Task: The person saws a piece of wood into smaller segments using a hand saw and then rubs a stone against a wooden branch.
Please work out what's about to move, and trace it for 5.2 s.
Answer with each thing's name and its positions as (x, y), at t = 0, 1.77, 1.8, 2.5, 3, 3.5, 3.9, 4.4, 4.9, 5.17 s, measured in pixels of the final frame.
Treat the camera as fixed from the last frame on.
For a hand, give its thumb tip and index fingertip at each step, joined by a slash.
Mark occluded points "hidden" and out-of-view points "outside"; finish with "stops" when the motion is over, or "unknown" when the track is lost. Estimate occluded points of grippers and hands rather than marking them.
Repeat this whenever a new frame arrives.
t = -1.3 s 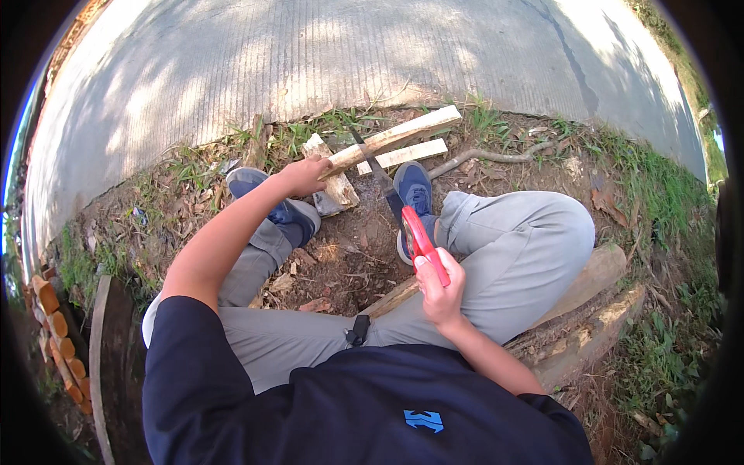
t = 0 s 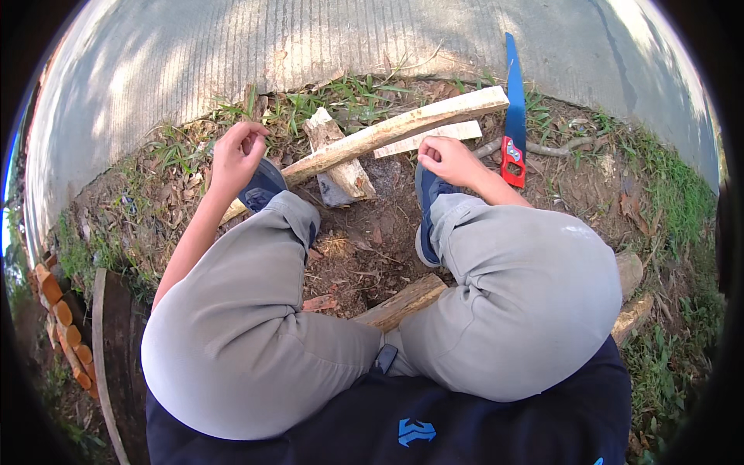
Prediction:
long curved wooden branch: (343, 150) (331, 133) (333, 132) (315, 138) (309, 134) (293, 102) (306, 102) stops
short rough wood chunk: (339, 157) (353, 146) (355, 146) (388, 181) (390, 180) (390, 180) (385, 180) (380, 174) (376, 161) (372, 168)
grey brick-shaped stone: (334, 187) (334, 187) (334, 187) (334, 187) (334, 187) (334, 187) (329, 172) (316, 174) stops
left hand: (269, 141)/(266, 131) (303, 166)/(299, 141) (303, 165)/(300, 140) (270, 181)/(271, 156) (277, 184)/(276, 157) (309, 189)/(311, 175) (341, 156)/(312, 123) (326, 158)/(302, 124) stops
right hand: (426, 161)/(430, 157) (375, 166)/(383, 145) (376, 167)/(385, 149) (421, 194)/(407, 158) (373, 115)/(359, 95) (364, 94)/(360, 79) (404, 201)/(387, 166) (400, 192)/(386, 159) (393, 173)/(374, 149) (388, 185)/(378, 155)

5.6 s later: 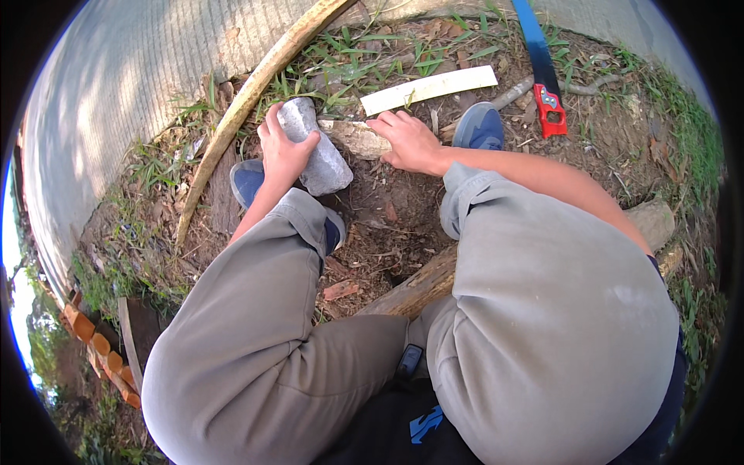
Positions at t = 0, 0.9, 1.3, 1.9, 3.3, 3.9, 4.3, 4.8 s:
short rough wood chunk: (370, 138) (374, 127) (363, 128) (360, 144) (371, 150) (369, 153) (362, 154) (355, 161)
right hand: (390, 154)/(371, 123) (401, 133)/(377, 110) (386, 160)/(391, 119) (363, 158)/(378, 137) (405, 156)/(386, 129) (397, 167)/(389, 135) (388, 174)/(382, 143) (408, 98)/(395, 75)

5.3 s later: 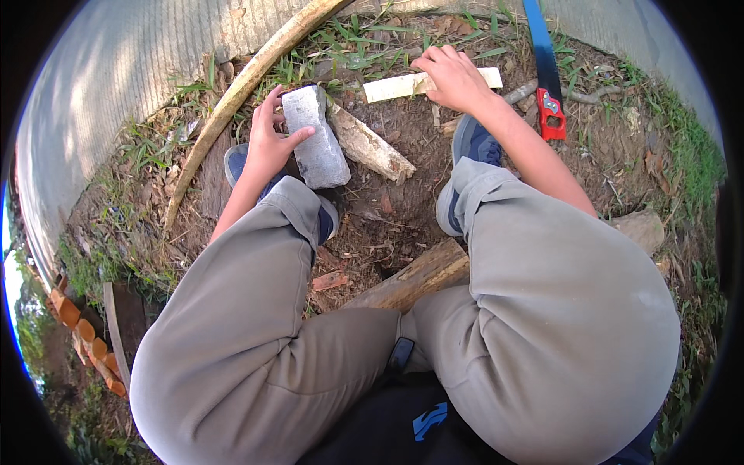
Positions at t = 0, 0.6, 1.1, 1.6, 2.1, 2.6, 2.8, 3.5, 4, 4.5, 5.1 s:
long curved wooden branch: (253, 72) (250, 70) (266, 61) (263, 62) (256, 70) (253, 73) (244, 84) (244, 84) (244, 84) (255, 73) (309, 123)
grey brick-shaped stone: (315, 137) (332, 147) stops
pale rectangular wood block: (432, 83) (428, 79) (441, 60) (398, 82) (327, 131) (312, 129) (308, 130) (305, 135) stops
left hand: (310, 128)/(278, 87) (263, 86)/(249, 61) (253, 92)/(253, 65) (258, 88)/(253, 60) (255, 89)/(249, 62) (250, 95)/(241, 79) (271, 114)/(264, 104) (303, 142)/(294, 124) (253, 121)/(241, 101) (225, 129)/(214, 110) (220, 181)/(208, 158)
right hand: (432, 87)/(417, 65) (453, 88)/(441, 63) (463, 74)/(455, 48) (424, 93)/(409, 70) (322, 135)/(341, 108) (309, 130)/(335, 104) (306, 136)/(328, 105) (312, 149)/(320, 115) (339, 16)/outside outside (412, 96)/(392, 72)

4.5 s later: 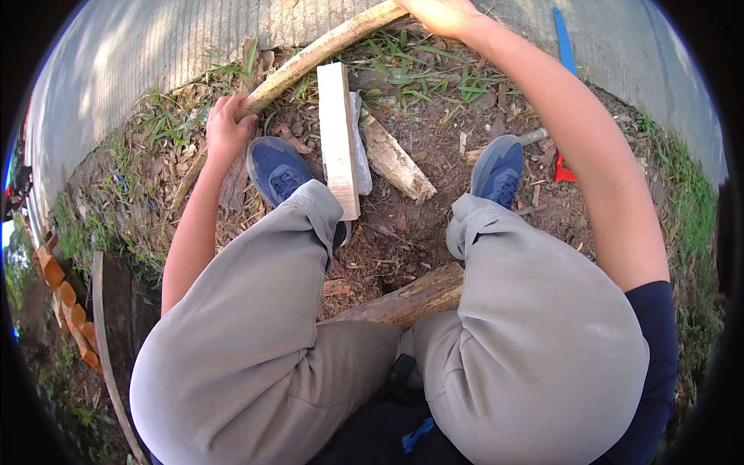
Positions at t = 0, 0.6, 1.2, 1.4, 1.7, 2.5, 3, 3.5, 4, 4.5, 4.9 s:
long curved wooden branch: (296, 67) (346, 130) (323, 149) (327, 163) (309, 162) (302, 158) (317, 157) (334, 143) (344, 141) (341, 118) (344, 119)
left hand: (250, 119)/(242, 97) (237, 171)/(229, 145) (219, 351)/(214, 342) (212, 339)/(210, 331) (235, 326)/(233, 318) (219, 336)/(218, 329) (188, 290)/(187, 284) (201, 132)/(204, 116) (303, 166)/(303, 134) (313, 147)/(308, 118) (309, 146)/(305, 120)
right hand: (408, 10)/outside (448, 121)/(434, 95) (429, 119)/(416, 90) (420, 127)/(404, 98) (423, 126)/(405, 99) (428, 120)/(410, 94) (435, 129)/(418, 101) (593, 126)/(593, 113) (509, 133)/(515, 92) (502, 86)/(485, 62) (512, 87)/(497, 64)

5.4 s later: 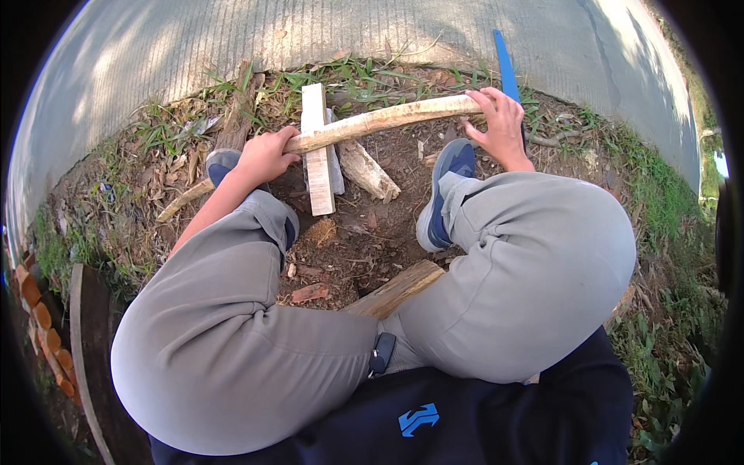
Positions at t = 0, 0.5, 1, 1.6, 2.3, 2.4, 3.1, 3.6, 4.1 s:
hand saw with red handle: (511, 91) (511, 91) (510, 108) hidden (380, 188) (382, 188) (373, 187) (392, 145) (415, 110)
long curved wooden branch: (337, 131) (350, 129) (341, 132) (343, 124) (330, 130) (329, 130) (319, 135) stops
left hand: (294, 158)/(294, 136) (295, 158)/(295, 135) (288, 163)/(287, 140) (308, 148)/(304, 126) (304, 149)/(294, 130) stops
right hand: (478, 121)/(477, 96) (502, 185)/(514, 176) (501, 164)/(510, 160) unknown

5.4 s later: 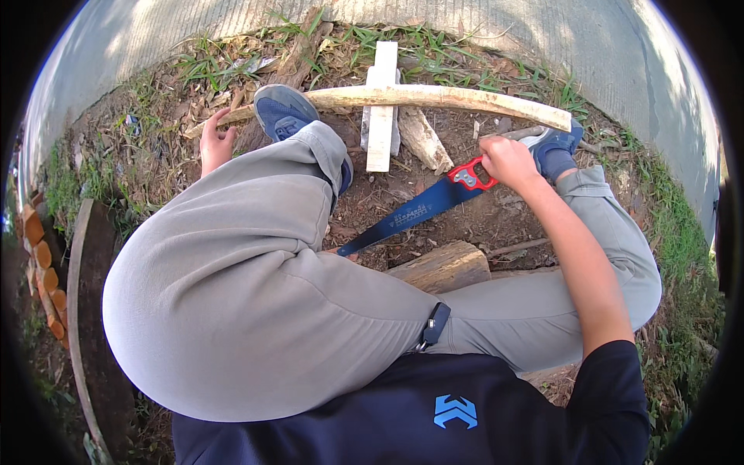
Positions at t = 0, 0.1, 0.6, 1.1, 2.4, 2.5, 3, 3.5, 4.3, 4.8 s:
hand saw with red handle: (425, 205) (426, 203) (426, 203) (426, 203) (593, 257) (595, 275) (533, 130) (474, 161) (472, 131) (472, 130)
long curved wooden branch: (372, 95) (372, 95) (382, 95) (390, 97) (390, 97) (390, 97) (399, 89) (376, 93) (393, 85) (389, 91)
left hand: (234, 130)/(227, 111) (242, 121)/(239, 102) (242, 133)/(241, 121) (228, 124)/(231, 107) (306, 118)/(329, 88) (262, 102)/(279, 81) (429, 114)/(423, 78) (411, 105)/(402, 78) (382, 107)/(381, 77) (378, 109)/(377, 81)
right hand: (482, 163)/(478, 143) (477, 141)/(467, 118) (493, 100)/(467, 73) (476, 151)/(462, 132) (635, 347)/(638, 339) (645, 365)/(641, 354) (545, 253)/(528, 251) (483, 248)/(478, 253) (467, 214)/(470, 221) (478, 200)/(480, 206)

